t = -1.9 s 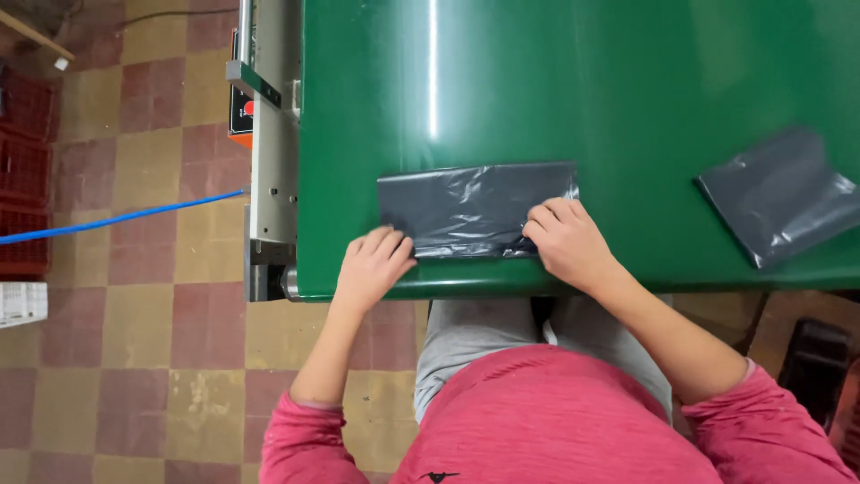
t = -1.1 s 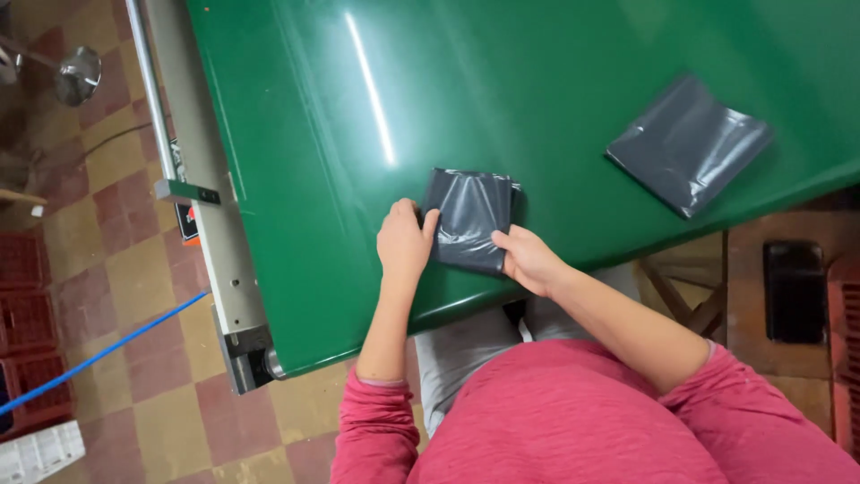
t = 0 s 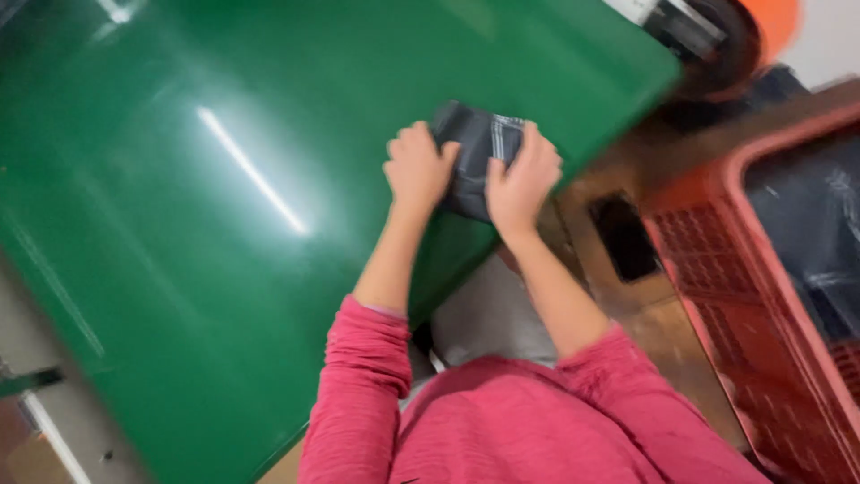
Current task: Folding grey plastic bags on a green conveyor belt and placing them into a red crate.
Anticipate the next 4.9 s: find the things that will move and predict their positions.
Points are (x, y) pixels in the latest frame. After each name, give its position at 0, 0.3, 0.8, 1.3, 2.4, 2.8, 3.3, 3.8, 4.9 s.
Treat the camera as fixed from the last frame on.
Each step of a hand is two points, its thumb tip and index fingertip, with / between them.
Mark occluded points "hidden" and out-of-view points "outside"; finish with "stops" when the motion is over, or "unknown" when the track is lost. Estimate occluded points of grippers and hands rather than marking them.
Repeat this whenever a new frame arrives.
grey plastic bag: (477, 159) (520, 180) outside outside hidden hidden hidden hidden hidden
grey plastic bag: hidden hidden hidden hidden (344, 28) (443, 128) (439, 164) (441, 169) (448, 180)
left hand: (455, 146)/(423, 133) (528, 185)/(523, 161) (474, 291)/(464, 272) (468, 299)/(462, 278) (441, 301)/(425, 263) (481, 257)/(485, 240) (359, 189)/(360, 183) (347, 142)/(335, 137) (408, 259)/(395, 238)
right hand: (494, 162)/(531, 123) (558, 182)/(590, 108) outside outside (514, 245)/(503, 233) (541, 257)/(531, 233) (531, 119)/(522, 77) (437, 90)/(424, 54) (471, 235)/(450, 211)

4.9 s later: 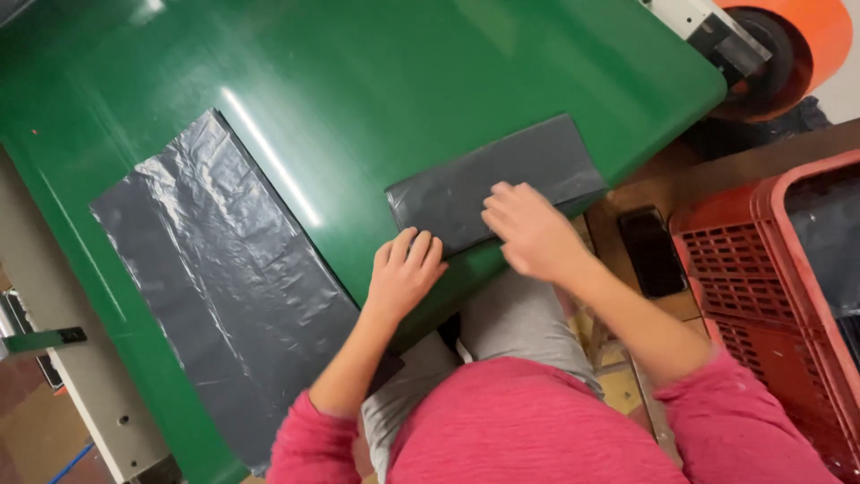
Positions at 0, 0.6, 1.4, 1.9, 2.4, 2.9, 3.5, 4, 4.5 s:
grey plastic bag: (494, 186) (498, 184) (481, 189) (391, 260) stops
grey plastic bag: (228, 289) (228, 289) (228, 289) (153, 338) (173, 390) (243, 304) (228, 290) (207, 317) (277, 282)
left hand: (437, 260)/(427, 237) (451, 170)/(450, 180) (441, 190)/(437, 184) (232, 444)/(179, 422) outside (133, 292)/(130, 287) (118, 299)/(190, 285) (183, 384)/(135, 362) (228, 289)/(259, 312)
right hand: (507, 244)/(489, 216) (527, 209)/(514, 194) (452, 222)/(451, 181) (316, 381)/(252, 373) (384, 418)/(366, 420) (273, 217)/(275, 202) (228, 237)/(213, 228) (278, 324)/(261, 314) (307, 340)/(287, 333)

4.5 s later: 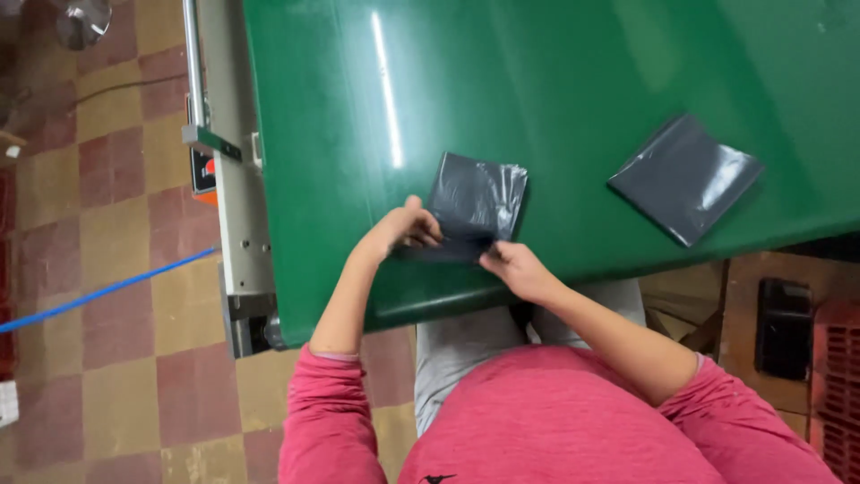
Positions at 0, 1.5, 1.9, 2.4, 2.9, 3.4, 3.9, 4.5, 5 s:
grey plastic bag: (473, 208) (675, 167) outside outside hidden hidden hidden hidden hidden
grey plastic bag: hidden hidden hidden hidden outside outside (713, 141) (701, 172) (671, 169)
left hand: (421, 203)/(437, 233) (683, 148)/(668, 136) outside (736, 292)/(758, 284) (752, 319)/(761, 298) (636, 327)/(645, 296) (684, 287)/(713, 261) (655, 138)/(647, 129) (605, 104)/(585, 99)
right hand: (486, 271)/(466, 260) (731, 171)/(803, 138) outside outside outside (743, 286)/(738, 270) (764, 304)/(769, 275) outside (723, 87)/(730, 53)

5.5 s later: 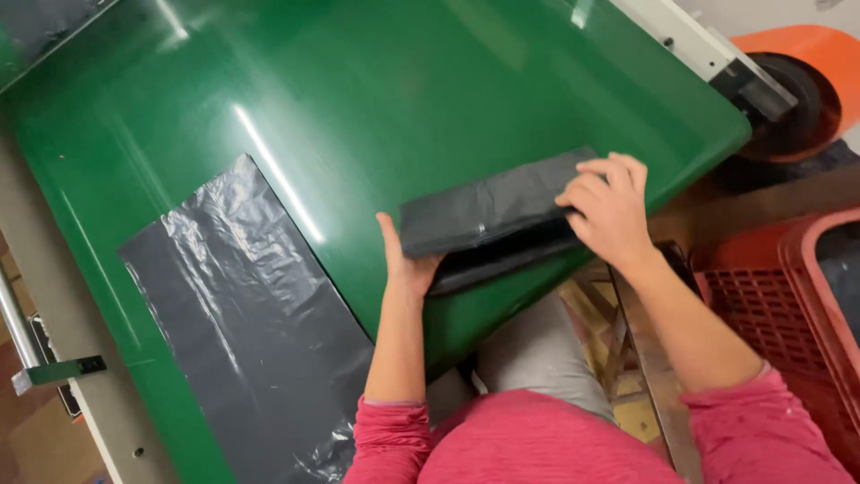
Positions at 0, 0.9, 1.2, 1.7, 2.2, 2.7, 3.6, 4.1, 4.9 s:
grey plastic bag: (497, 218) (533, 223) (535, 224) (504, 216) (413, 326) stops
grey plastic bag: (255, 323) (255, 323) (255, 323) (255, 323) (194, 341) (172, 399) (269, 321) (248, 348) (289, 328)
left hand: (378, 217)/(432, 204) (495, 215)/(492, 233) (499, 208)/(482, 208) (464, 214)/(449, 195) (256, 462)/(205, 439) outside (215, 324)/(185, 310) (78, 371)/(162, 338) (213, 348)/(247, 364)
right hand: (569, 207)/(564, 202) (525, 288)/(511, 270) (564, 249)/(549, 234) (475, 238)/(473, 194) (330, 391)/(292, 390) (358, 467)/(313, 478) (299, 246)/(291, 226) (301, 346)/(292, 351) (316, 392)/(307, 376)

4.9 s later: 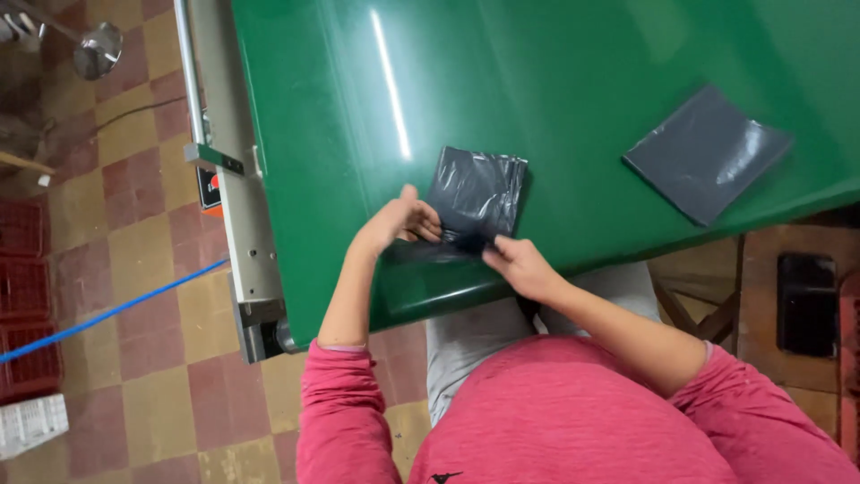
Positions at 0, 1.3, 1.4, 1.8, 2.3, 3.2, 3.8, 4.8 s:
grey plastic bag: (473, 204) (693, 166) (694, 167) (821, 198) outside hidden hidden hidden
left hand: (416, 199)/(433, 225) (674, 146)/(652, 133) (686, 143)/(658, 122) outside (763, 283)/(776, 249) (676, 289)/(679, 261) (643, 297)/(651, 252) (659, 138)/(655, 124)
right hand: (488, 265)/(478, 252) (738, 174)/(792, 146) (750, 177)/(817, 148) outside outside (788, 257)/(792, 236) (772, 249)/(769, 229) (847, 142)/outside

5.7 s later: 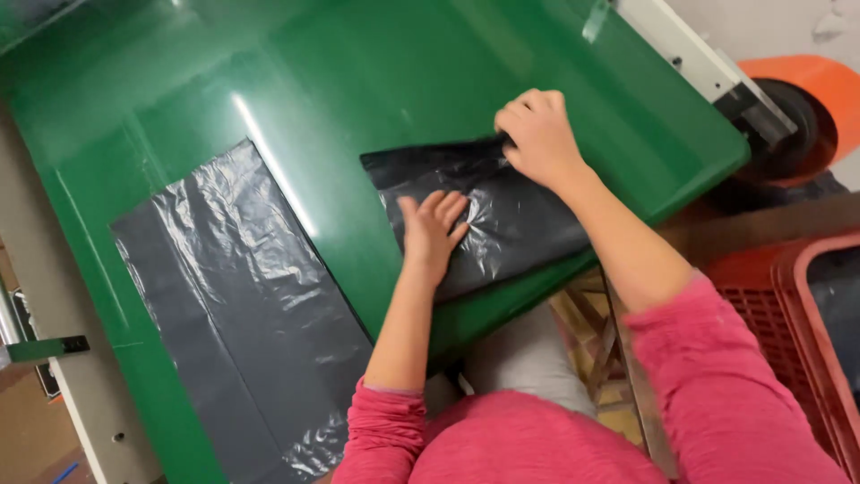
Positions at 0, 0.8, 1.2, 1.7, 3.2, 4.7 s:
grey plastic bag: (486, 215) (532, 256) (543, 255) (518, 264) (506, 345) (506, 345)
grey plastic bag: (249, 316) (249, 316) (249, 316) (249, 316) (244, 383) (289, 324)
left hand: (412, 195)/(444, 189) (461, 306)/(453, 296) (479, 191)/(495, 232) (485, 225)/(467, 228) (152, 449)/(131, 451) (249, 403)/(243, 399)
right hand: (508, 147)/(504, 133) (489, 321)/(475, 283) (540, 283)/(534, 270) (530, 268)/(535, 245) (363, 325)/(358, 316) (291, 390)/(270, 374)

